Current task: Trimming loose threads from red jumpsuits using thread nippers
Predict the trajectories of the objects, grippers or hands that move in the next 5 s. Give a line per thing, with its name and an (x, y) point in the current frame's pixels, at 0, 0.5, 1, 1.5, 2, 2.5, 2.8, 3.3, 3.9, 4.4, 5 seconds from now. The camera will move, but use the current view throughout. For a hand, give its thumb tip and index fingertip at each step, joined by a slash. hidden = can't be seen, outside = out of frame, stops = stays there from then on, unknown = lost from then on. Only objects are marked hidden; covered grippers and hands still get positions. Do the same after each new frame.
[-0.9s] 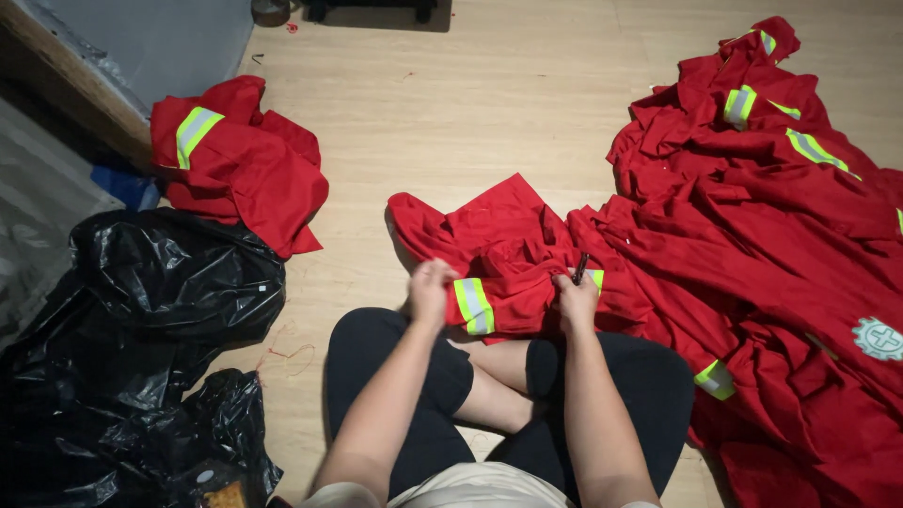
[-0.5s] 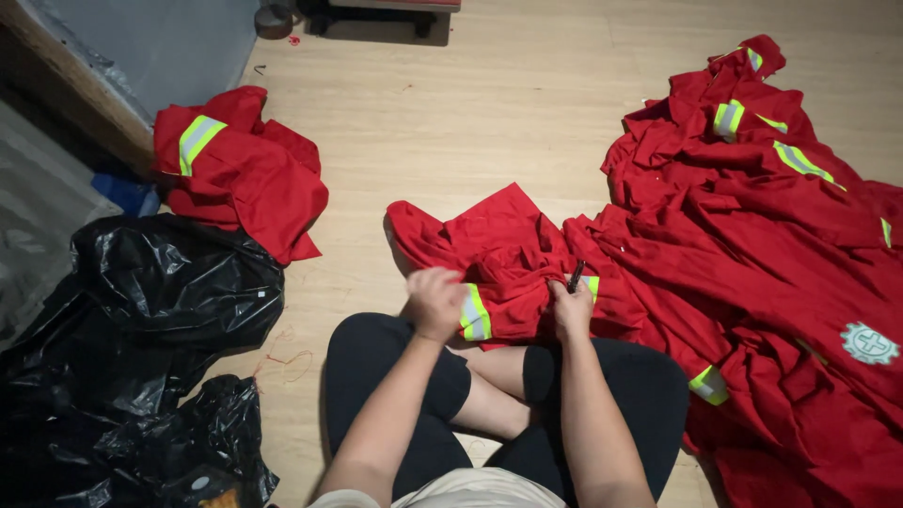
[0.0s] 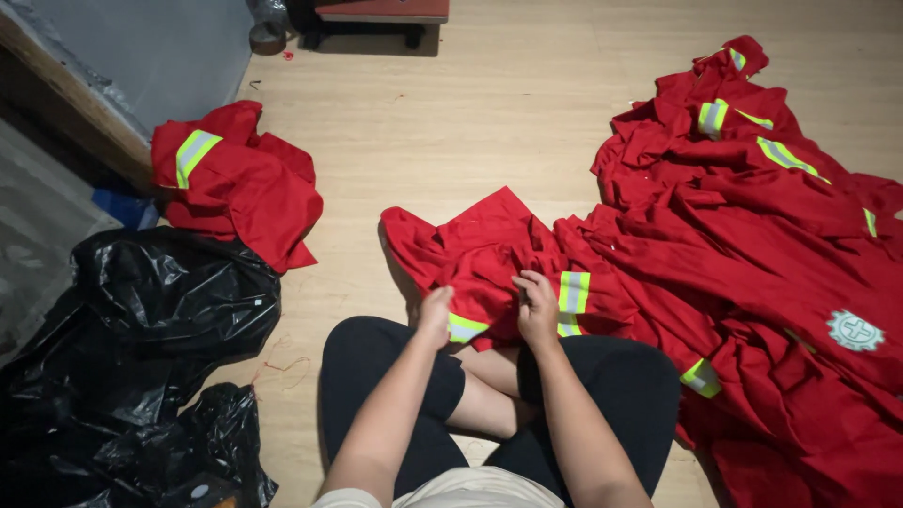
black thread nippers: (525, 294) (521, 300) (510, 304) (518, 303) (538, 301) (503, 315) (516, 307) (525, 304) (539, 293) (544, 286) (571, 281)
left hand: (457, 288)/(463, 286) (434, 279)/(443, 276) (445, 281)/(450, 284) (453, 287)/(456, 290) (486, 308)/(474, 288) (488, 321)/(492, 314) (403, 272)/(403, 276) (494, 329)/(471, 292) (453, 288)/(456, 283) (456, 292)/(455, 283) (444, 286)/(443, 271)
right hand: (522, 285)/(512, 277) (518, 291)/(512, 281) (493, 299)/(503, 284) (509, 296)/(506, 293) (520, 290)/(520, 290) (488, 318)/(488, 326) (495, 311)/(492, 307) (520, 305)/(518, 294) (521, 290)/(522, 282) (525, 288)/(526, 279) (553, 277)/(555, 271)

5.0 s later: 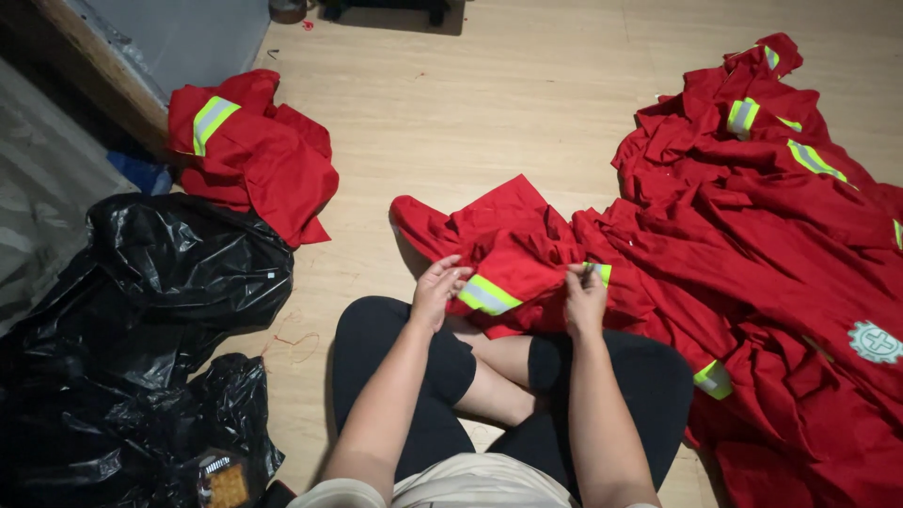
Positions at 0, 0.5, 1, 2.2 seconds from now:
black thread nippers: (587, 275) (607, 279) (565, 284) (542, 297)
left hand: (459, 272)/(458, 256) (501, 330)/(497, 327) (507, 361)/(499, 355) (439, 242)/(431, 240)
right hand: (569, 270)/(571, 264) (589, 276)/(594, 269) (536, 278)/(553, 257) (523, 302)/(534, 289)

